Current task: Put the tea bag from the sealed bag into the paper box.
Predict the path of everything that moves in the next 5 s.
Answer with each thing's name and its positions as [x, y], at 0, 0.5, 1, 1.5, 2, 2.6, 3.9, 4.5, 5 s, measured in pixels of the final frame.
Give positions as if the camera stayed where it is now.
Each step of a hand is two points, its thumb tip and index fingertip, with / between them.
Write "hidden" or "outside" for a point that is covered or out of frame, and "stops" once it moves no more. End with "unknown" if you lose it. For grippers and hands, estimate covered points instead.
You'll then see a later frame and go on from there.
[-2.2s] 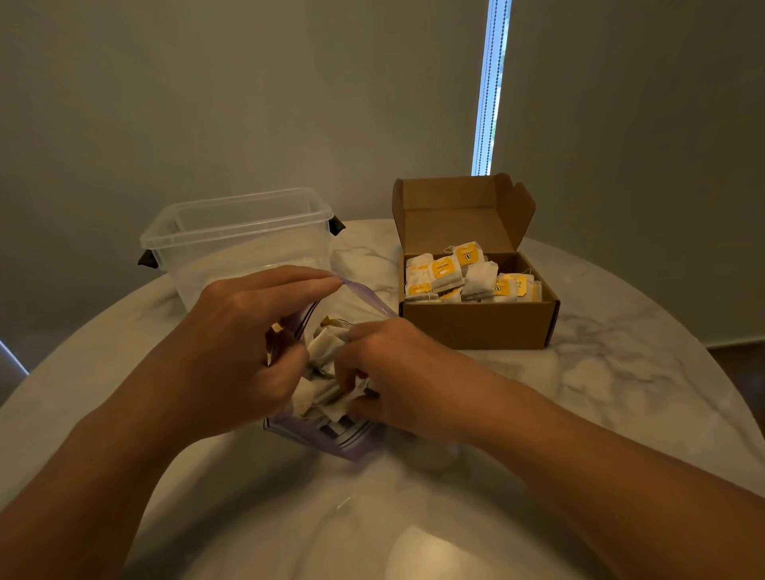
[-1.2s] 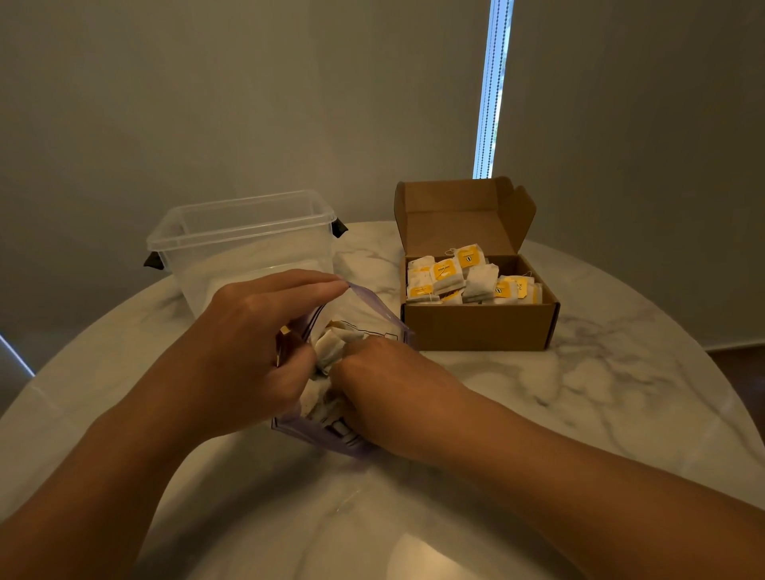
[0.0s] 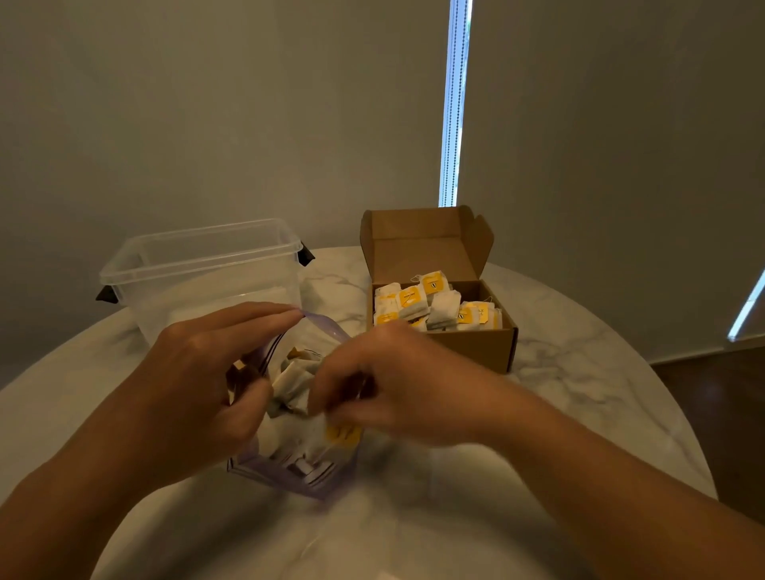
clear zip bag with purple rim: [296, 409] [308, 406] [309, 404] [313, 409] [302, 402] [299, 408] [299, 410] [308, 408] [311, 405]
tea bag with yellow tag: [343, 431] [465, 270] [465, 275] [465, 282] [465, 290] [465, 290] [465, 290] hidden hidden
tea bag with yellow tag: hidden hidden hidden hidden hidden hidden [307, 462] [417, 318] [472, 281]
right hand: [334, 407]/[308, 399] [466, 253]/[459, 245] [457, 277]/[443, 268] [383, 321]/[369, 306] [270, 438]/[255, 423] [311, 451]/[303, 445] [300, 426]/[284, 418] [424, 296]/[408, 281] [468, 267]/[454, 267]

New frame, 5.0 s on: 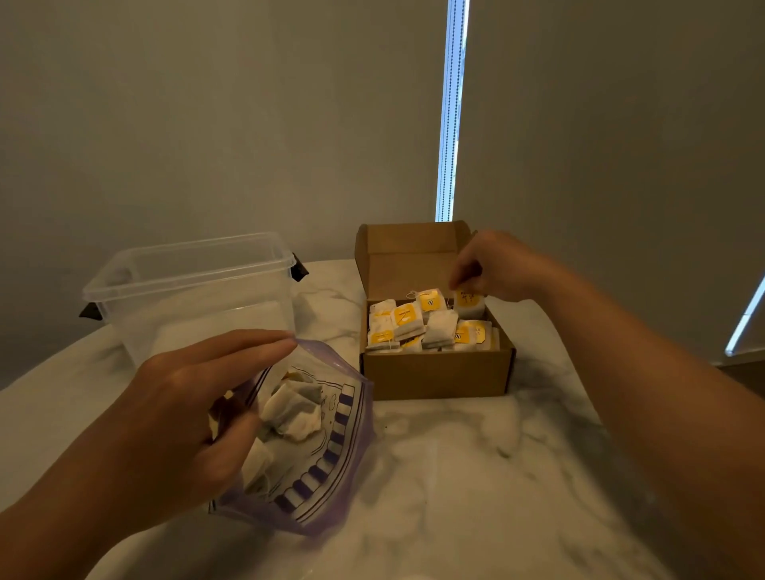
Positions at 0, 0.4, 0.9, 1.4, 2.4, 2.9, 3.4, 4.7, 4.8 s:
clear zip bag with purple rim: [299, 437] [298, 434] [286, 444] [293, 425] [272, 441] [272, 439] [284, 437] [292, 436] [290, 439]
tea bag with yellow tag: hidden hidden hidden hidden [269, 476] [265, 466] [305, 434] [421, 321] [421, 321]
left hand: [263, 405]/[310, 353] [260, 401]/[306, 346] [236, 432]/[303, 365] [234, 422]/[296, 356] [239, 402]/[291, 339] [240, 395]/[287, 334] [239, 396]/[286, 335] [254, 398]/[296, 338] [247, 399]/[293, 337]
right hand: [465, 284]/[450, 285] [463, 275]/[456, 260] [306, 439]/[292, 423] [222, 468]/[247, 446] [282, 435]/[274, 434] [302, 436]/[264, 429] [324, 401]/[316, 393] [469, 270]/[465, 251] [465, 267]/[456, 252]

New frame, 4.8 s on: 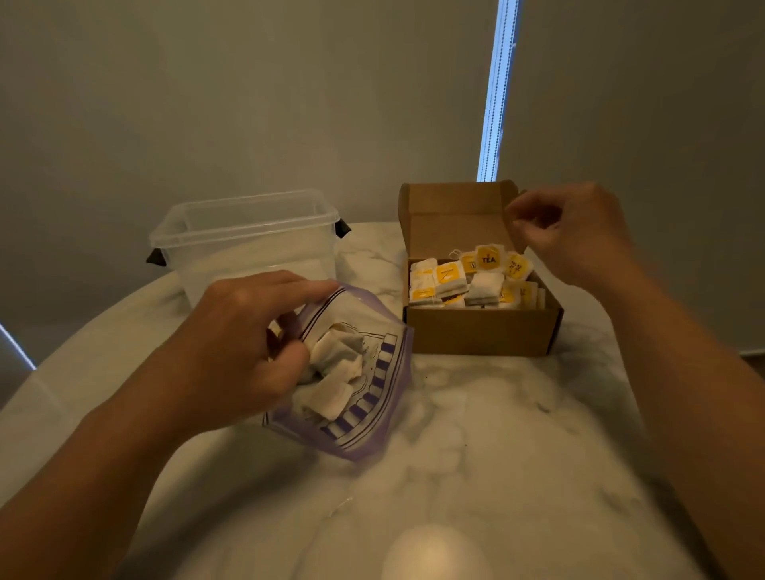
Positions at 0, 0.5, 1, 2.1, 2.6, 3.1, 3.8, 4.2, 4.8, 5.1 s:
tea bag with yellow tag: [327, 398] [325, 400] [325, 387] [479, 232] [461, 253] stops
tea bag with yellow tag: hidden hidden hidden hidden hidden hidden hidden [328, 367] [336, 369] [342, 375]
right hand: [514, 223]/[506, 207] [319, 401]/[318, 391] [323, 381]/[315, 359] [487, 225]/[488, 205] [481, 236]/[474, 215] [338, 379]/[320, 362] [338, 362]/[322, 352] [331, 376]/[331, 363] [322, 366]/[309, 362] [322, 406]/[296, 400]

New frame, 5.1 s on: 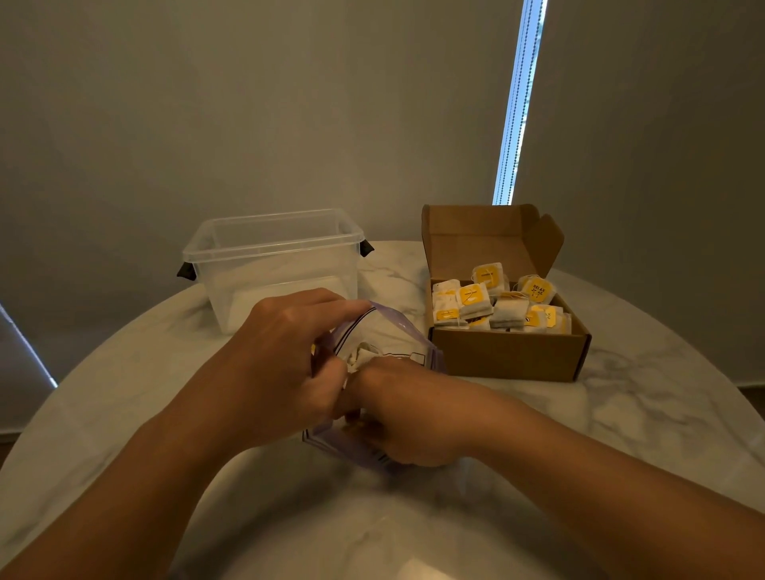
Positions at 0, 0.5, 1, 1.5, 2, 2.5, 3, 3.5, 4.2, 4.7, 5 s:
tea bag with yellow tag: [376, 397] [389, 411] [500, 283] [497, 295] stops
tea bag with yellow tag: hidden [370, 384] [370, 384] [370, 384] [370, 384] [381, 379] [393, 374] [405, 369] [460, 287] [455, 294] [455, 294]
left hand: [349, 352]/[382, 304] [347, 357]/[381, 309] [345, 356]/[382, 310] [352, 352]/[384, 307] [352, 353]/[383, 306] [341, 354]/[381, 311] [346, 353]/[381, 307] [357, 352]/[380, 309] [353, 348]/[381, 306] [347, 350]/[378, 304] [330, 350]/[368, 295]
right hand: [350, 426]/[323, 419] [382, 395]/[370, 390] [500, 269]/[503, 262] [499, 270]/[504, 263] [374, 406]/[357, 382] [356, 390]/[338, 371] [375, 386]/[359, 376] [423, 355]/[411, 344] [469, 270]/[456, 258] [458, 275]/[445, 266] [415, 333]/[406, 317]

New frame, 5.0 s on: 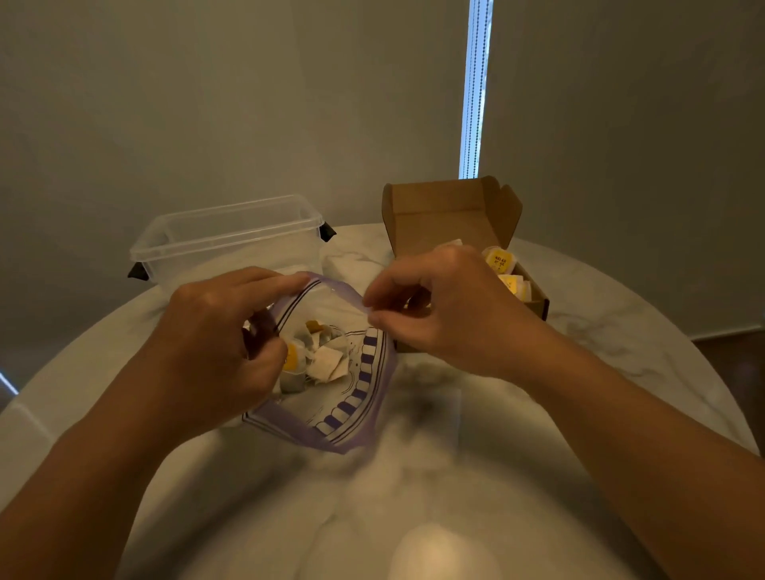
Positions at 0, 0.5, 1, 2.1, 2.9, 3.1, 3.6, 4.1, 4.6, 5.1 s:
tea bag with yellow tag: [293, 362] [293, 362] [290, 373] [417, 293] [497, 236] [501, 240] [486, 251] [488, 253] stops
left hand: [282, 337]/[318, 278] [281, 336]/[320, 281] [285, 328]/[316, 280] [289, 338]/[319, 283] [291, 333]/[323, 274] [293, 334]/[324, 274] [293, 333]/[323, 282] [293, 331]/[321, 279] [295, 332]/[328, 280] [307, 339]/[341, 289]
right hand: [370, 312]/[360, 297] [304, 359]/[307, 350] [286, 358]/[288, 357] [428, 282]/[421, 268] [505, 222]/[504, 210] [506, 224]/[506, 215] [487, 241]/[485, 229] [460, 236]/[456, 227] [319, 390]/[305, 373] [330, 371]/[321, 359]

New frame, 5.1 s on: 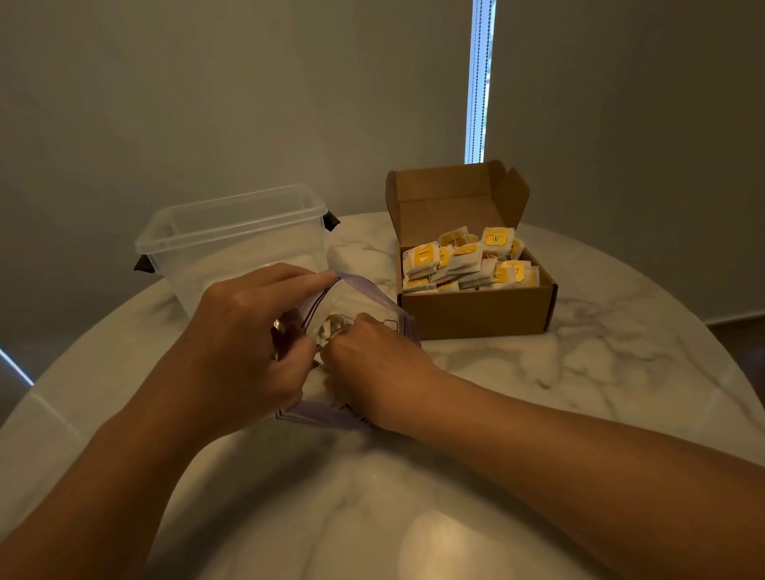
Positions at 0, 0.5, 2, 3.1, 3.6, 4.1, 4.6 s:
clear zip bag with purple rim: [341, 352] [340, 352] [336, 355] [317, 351] stops
tangled pair of tea bags: hidden hidden [351, 391] [437, 300] [455, 235] [434, 247] [427, 255]
left hand: [313, 327]/[346, 277] [311, 327]/[345, 278] [316, 332]/[344, 284] [280, 325]/[314, 271] [265, 326]/[309, 274] [267, 324]/[307, 273] [274, 320]/[308, 265]
right hand: [336, 360]/[328, 348] [344, 363]/[333, 352] [354, 355]/[337, 361] [459, 261]/[443, 240] [472, 191]/[465, 171] [440, 225]/[424, 209] [430, 213]/[424, 208]

